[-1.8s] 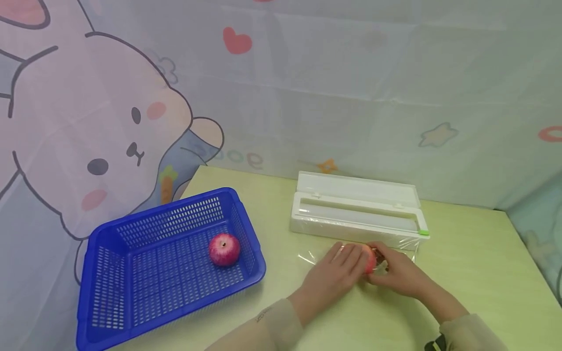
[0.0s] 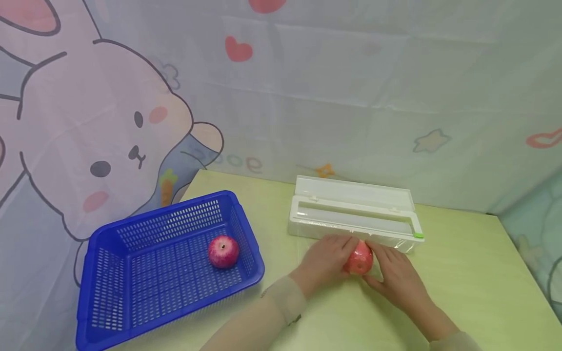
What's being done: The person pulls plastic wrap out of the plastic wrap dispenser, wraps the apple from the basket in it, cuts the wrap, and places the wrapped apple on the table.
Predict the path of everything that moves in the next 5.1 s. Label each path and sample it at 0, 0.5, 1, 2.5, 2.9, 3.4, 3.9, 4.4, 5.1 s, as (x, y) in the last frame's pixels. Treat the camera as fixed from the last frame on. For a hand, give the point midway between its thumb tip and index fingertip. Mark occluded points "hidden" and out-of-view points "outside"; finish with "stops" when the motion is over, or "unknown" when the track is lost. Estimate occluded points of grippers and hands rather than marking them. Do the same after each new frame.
red-orange apple: (358, 258) (357, 255) (357, 254) (365, 242) (365, 239) (365, 239) (362, 238) (363, 232) (367, 207)
clear plastic wrap sheet: (364, 242) (360, 240) (359, 239) (364, 230) (366, 228) (366, 228) (363, 226) (363, 223) (367, 208)
left hand: (355, 249) (355, 248) (354, 245) (356, 232) (355, 228) (357, 226) (356, 224) (356, 222) (361, 201)
right hand: (366, 252) (361, 247) (359, 247) (362, 238) (361, 237) (362, 234) (369, 235) (369, 227) (375, 204)

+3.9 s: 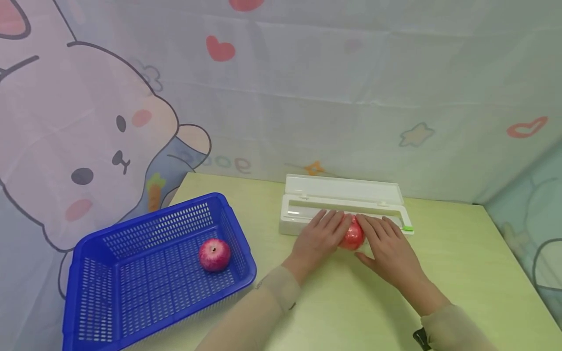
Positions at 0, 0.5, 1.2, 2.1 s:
red-orange apple: (353, 234) (353, 228) (357, 203) (366, 176)
clear plastic wrap sheet: (353, 222) (353, 219) (357, 204) (361, 194)
left hand: (346, 220) (347, 218) (350, 197) (357, 175)
right hand: (359, 230) (360, 222) (364, 199) (373, 176)

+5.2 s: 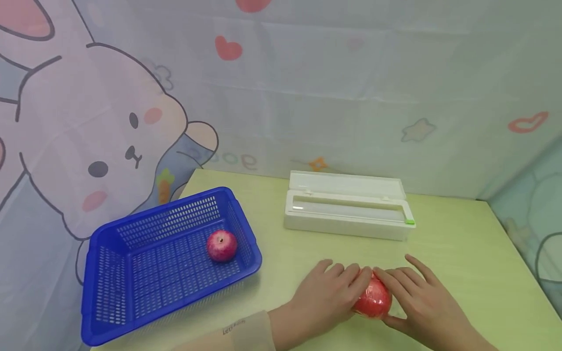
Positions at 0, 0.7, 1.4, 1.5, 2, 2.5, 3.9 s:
red-orange apple: (372, 297) (356, 296) (350, 281) (350, 279) (348, 267) (347, 255) (342, 232)
clear plastic wrap sheet: (360, 253) (351, 257) (350, 256) (350, 256) (349, 251) (349, 247) (347, 241)
left hand: (365, 279) (358, 288) (350, 278) (349, 276) (352, 263) (348, 252) (344, 240)
right hand: (376, 285) (365, 287) (360, 278) (360, 276) (359, 266) (357, 253) (351, 239)

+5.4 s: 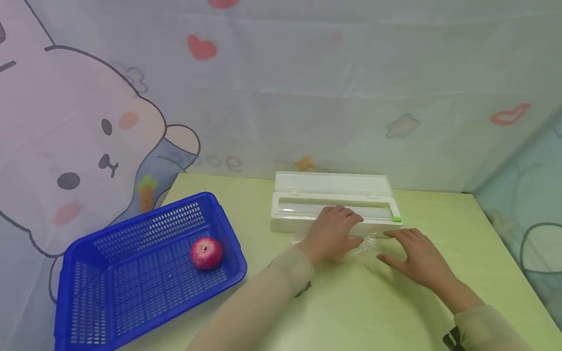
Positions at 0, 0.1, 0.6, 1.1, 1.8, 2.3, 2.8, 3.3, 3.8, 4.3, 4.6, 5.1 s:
left hand: (363, 225) (367, 221) (391, 212) (396, 215) (395, 216) (389, 215) (377, 215) (346, 212) (308, 208) (294, 205) (288, 207) (309, 212)
right hand: (382, 240) (386, 236) (397, 217) (392, 215) (392, 217) (392, 216) (389, 215) stops

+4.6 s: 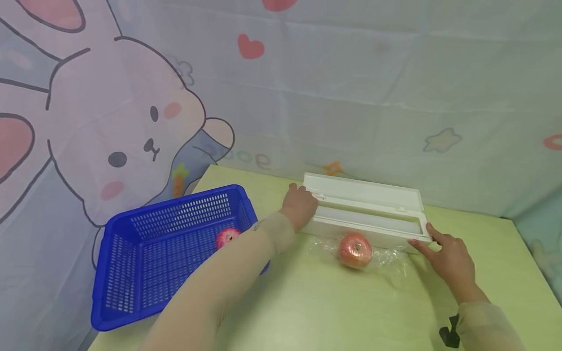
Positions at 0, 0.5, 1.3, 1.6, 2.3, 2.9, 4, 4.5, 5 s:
left hand: (313, 210) (333, 217) (346, 217) (344, 218) (345, 230) (351, 239) (363, 246) (361, 248) (359, 253)
right hand: (416, 228) (416, 228) (382, 232) (381, 231) (379, 241) (377, 243) (368, 244) (370, 248) (374, 251)

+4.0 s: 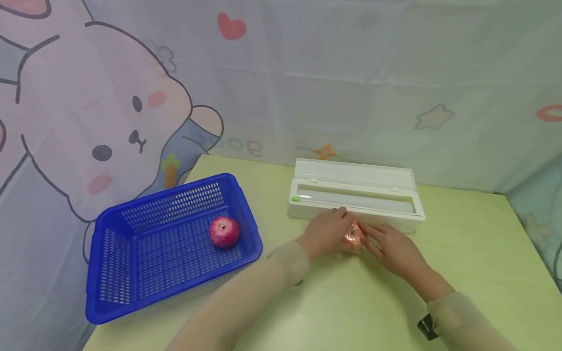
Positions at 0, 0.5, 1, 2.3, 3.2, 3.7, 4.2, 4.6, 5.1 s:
right hand: (362, 227) (363, 232) (367, 234) (373, 235) (368, 224) (368, 227) (362, 227) (365, 226) (367, 224)

